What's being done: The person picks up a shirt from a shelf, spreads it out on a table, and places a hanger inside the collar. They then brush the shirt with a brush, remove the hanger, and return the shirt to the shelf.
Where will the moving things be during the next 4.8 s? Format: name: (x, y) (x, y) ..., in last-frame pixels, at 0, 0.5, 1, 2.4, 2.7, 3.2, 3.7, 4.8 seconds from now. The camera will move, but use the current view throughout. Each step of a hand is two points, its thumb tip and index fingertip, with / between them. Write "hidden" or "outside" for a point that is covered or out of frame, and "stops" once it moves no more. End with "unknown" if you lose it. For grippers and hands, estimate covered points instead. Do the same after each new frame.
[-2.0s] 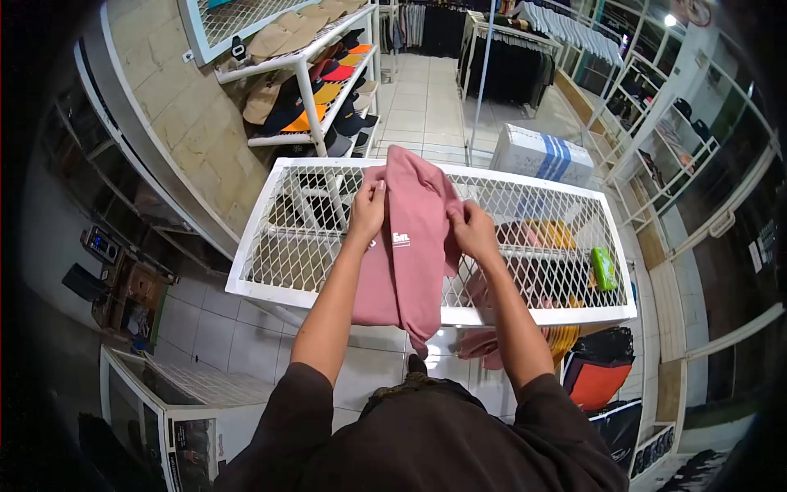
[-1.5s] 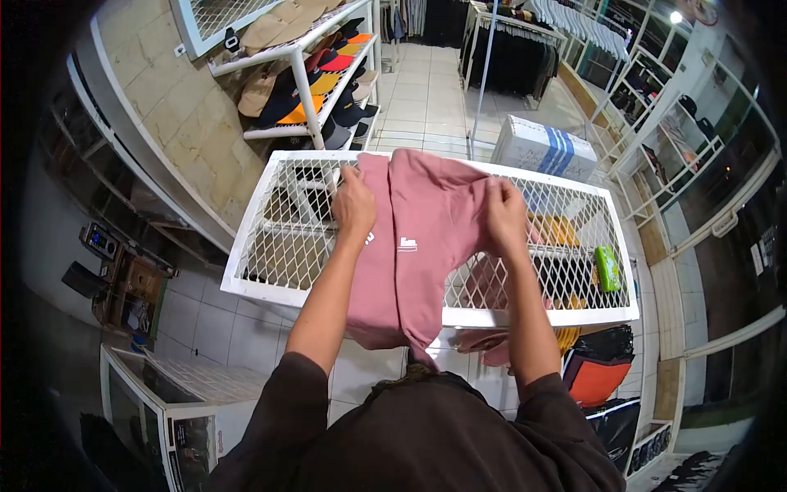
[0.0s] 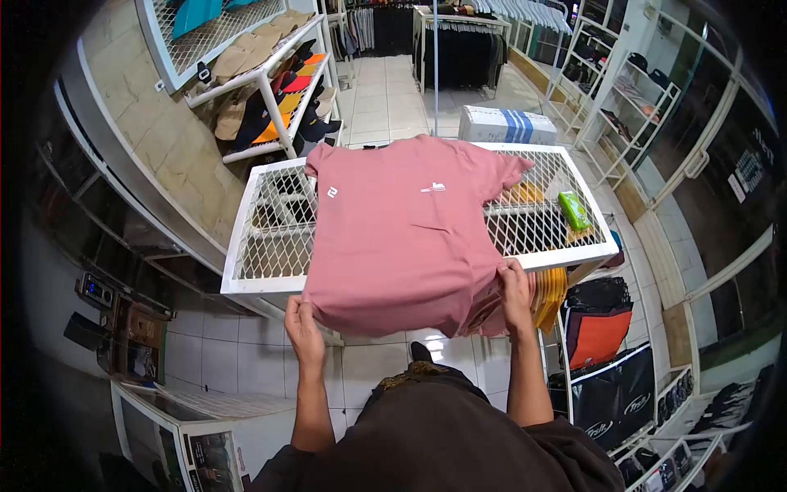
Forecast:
pink T-shirt: (403, 234) (406, 247) (383, 236) (407, 217) (399, 216) (383, 222) (393, 233) (401, 245)
left hand: (301, 296)/(309, 311) (318, 324)/(323, 333) (339, 313)/(336, 309) (371, 173)/(357, 164) (296, 137)/(290, 140) (300, 220)/(288, 225) (330, 294)/(330, 298) (300, 262)/(302, 250)
right hand: (502, 266)/(495, 273) (528, 275)/(535, 277) (375, 230)/(386, 222) (427, 168)/(435, 161) (425, 169)/(433, 163) (448, 188)/(452, 180) (495, 262)/(501, 264) (500, 246)/(519, 231)

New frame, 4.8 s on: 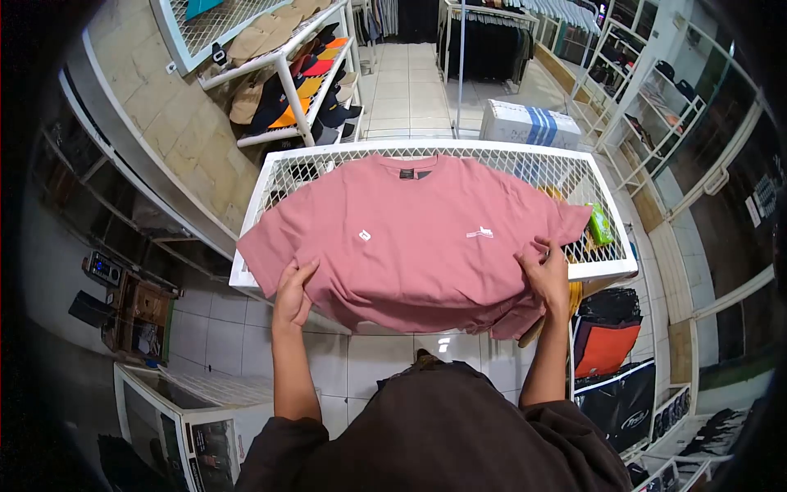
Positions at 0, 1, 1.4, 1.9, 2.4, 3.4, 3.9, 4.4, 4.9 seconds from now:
pink T-shirt: (421, 246) (427, 218) (426, 218) (429, 217) (438, 223) (448, 232) stops
left hand: (314, 260)/(317, 246) (340, 169)/(341, 174) (344, 181)/(342, 187) (343, 192)/(335, 190) (337, 286)/(318, 261) (309, 303)/(310, 293) (325, 327)/(320, 322) (492, 422)/(497, 406) outside
right hand: (522, 255)/(542, 241) (516, 170)/(526, 154) (517, 170)/(526, 153) (516, 177)/(536, 159) (535, 291)/(541, 268) (578, 304)/(579, 299) (557, 327)/(561, 326) (523, 454)/(527, 452) outside

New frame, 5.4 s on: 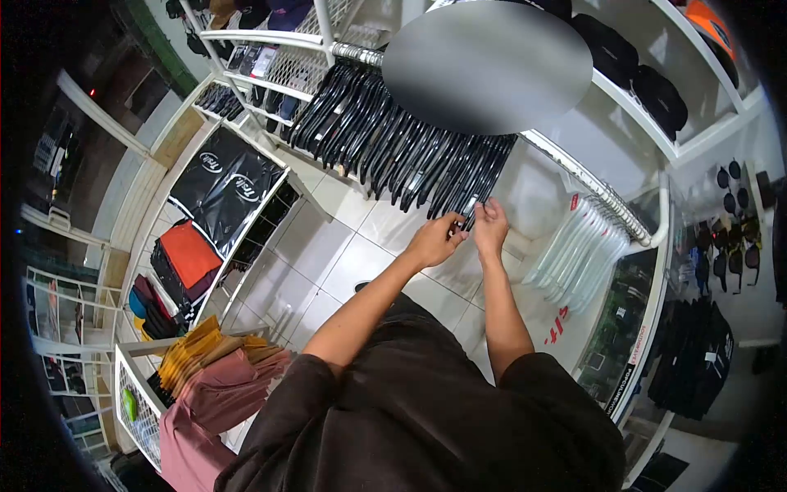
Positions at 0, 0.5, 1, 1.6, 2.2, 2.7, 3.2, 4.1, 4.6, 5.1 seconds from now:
pink T-shirt: (191, 449) (191, 449) (191, 449) (191, 449) (191, 449) (191, 449) (191, 449) outside outside outside
black clothes hanger: (494, 172) (494, 188) (339, 188) (179, 338) (192, 386) (229, 443) (242, 452) (248, 460) (253, 464) (234, 485)
left hand: (465, 235)/(460, 223) (443, 238)/(446, 224) (311, 297)/(317, 281) (189, 375)/(160, 373) (232, 409)/(229, 413) (294, 491)/outside outside outside outside outside
right hand: (477, 203)/(488, 198) (453, 220)/(464, 217) (313, 277)/(328, 259) (230, 288)/(221, 291) (193, 362)/(174, 370) (220, 418)/(206, 432) (233, 430)/(220, 444) (238, 438)/(225, 451) (241, 441)/(229, 458) (223, 466)/(212, 471)

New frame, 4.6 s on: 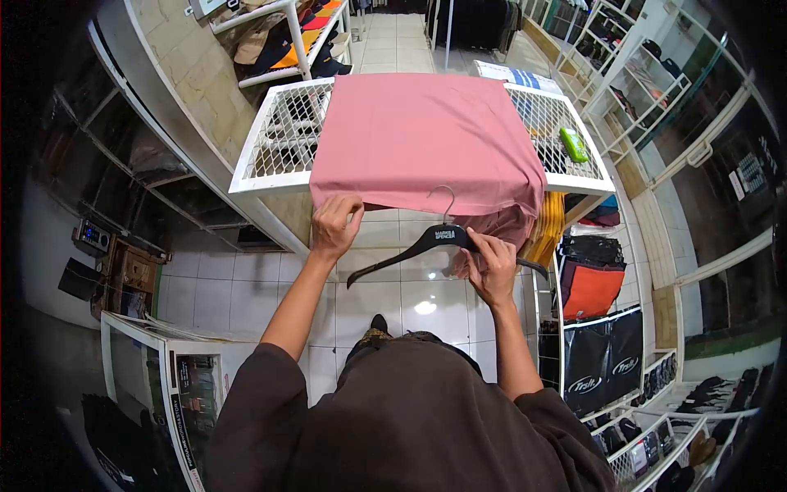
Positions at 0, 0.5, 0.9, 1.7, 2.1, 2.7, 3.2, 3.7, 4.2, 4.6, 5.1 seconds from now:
black clothes hanger: (444, 236) (448, 191) (536, 212) hidden hidden hidden hidden hidden hidden hidden hidden
left hand: (359, 208)/(360, 201) (348, 193)/(347, 187) (347, 200)/(347, 194) (379, 157)/(373, 152) (373, 152)/(366, 148) (395, 157)/(377, 154) (393, 155)/(370, 126) (394, 162)/(364, 120) (342, 187)/(346, 171) (336, 226)/(333, 234) (397, 168)/(382, 157)
right hand: (468, 253)/(471, 228) (471, 208)/(479, 193) (482, 170)/(489, 153) (514, 157)/(513, 156) (549, 221)/(553, 210) (471, 160)/(483, 157) (472, 162)/(483, 141) (476, 167)/(489, 124) (500, 185)/(496, 171) (509, 220)/(511, 225) (466, 165)/(478, 161)

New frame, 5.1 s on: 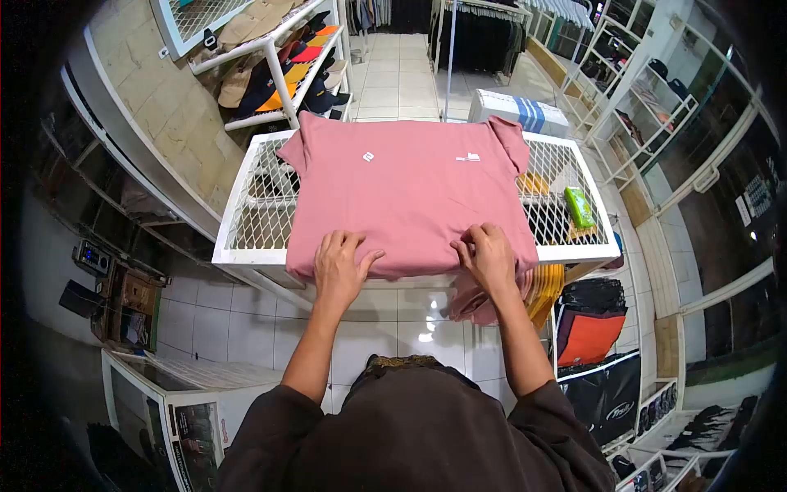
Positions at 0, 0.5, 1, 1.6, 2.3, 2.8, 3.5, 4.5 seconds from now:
pink T-shirt: (412, 199) (411, 210) (411, 198) (389, 213) (375, 194) (379, 190) (377, 180) (454, 330)
black clothes hanger: hidden hidden hidden hidden hidden hidden (400, 101) (505, 255)
left hand: (379, 253)/(363, 239) (377, 260)/(358, 195) (333, 276)/(329, 248) (315, 283)/(310, 281) (335, 238)/(323, 200) (338, 235)/(324, 201) (341, 222)/(326, 196) (460, 266)/(486, 223)
right hand: (456, 244)/(470, 239) (453, 247)/(472, 198) (472, 267)/(477, 242) (461, 278)/(467, 273) (426, 219)/(442, 201) (405, 148)/(413, 147) (407, 62)/(407, 60) (555, 196)/(545, 179)

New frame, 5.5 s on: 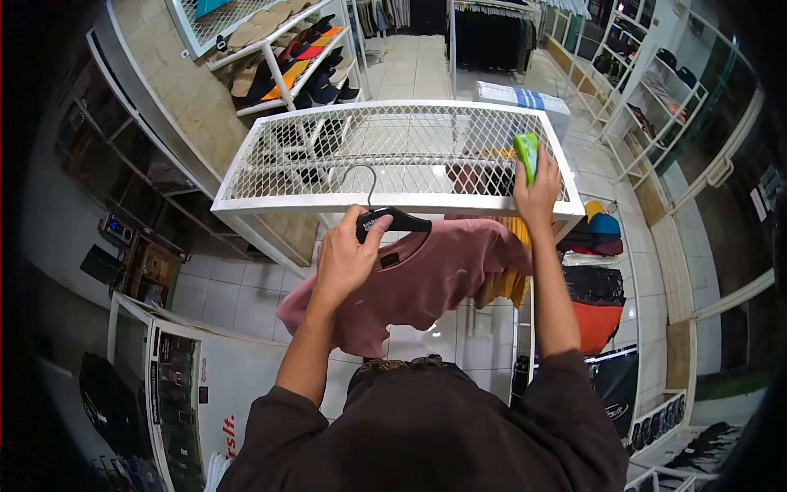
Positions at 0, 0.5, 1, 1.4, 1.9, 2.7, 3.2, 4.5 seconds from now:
pink T-shirt: (412, 277) (397, 282) (331, 289) (294, 287) (284, 290) (280, 297) (288, 289) (326, 305)
black clothes hanger: (384, 221) (376, 224) (312, 231) (280, 234) (273, 242) (271, 270) (278, 282) (339, 313)
green brush: (528, 155) (541, 257) (464, 278) (422, 273) (340, 274) (342, 271) (376, 259) (404, 328)
left hand: (388, 218)/(370, 221) (378, 222)/(365, 229) (308, 230)/(307, 233) (270, 228)/(274, 231) (266, 240)/(267, 248) (267, 279)/(272, 263) (264, 290)/(272, 274) (322, 311)/(338, 306)
right hand: (520, 164)/(542, 141) (527, 257)/(563, 252) (451, 274)/(496, 272) (419, 274)/(449, 263) (355, 288)/(358, 261) (353, 283)/(364, 257) (385, 267)/(398, 239) (404, 343)/(421, 318)

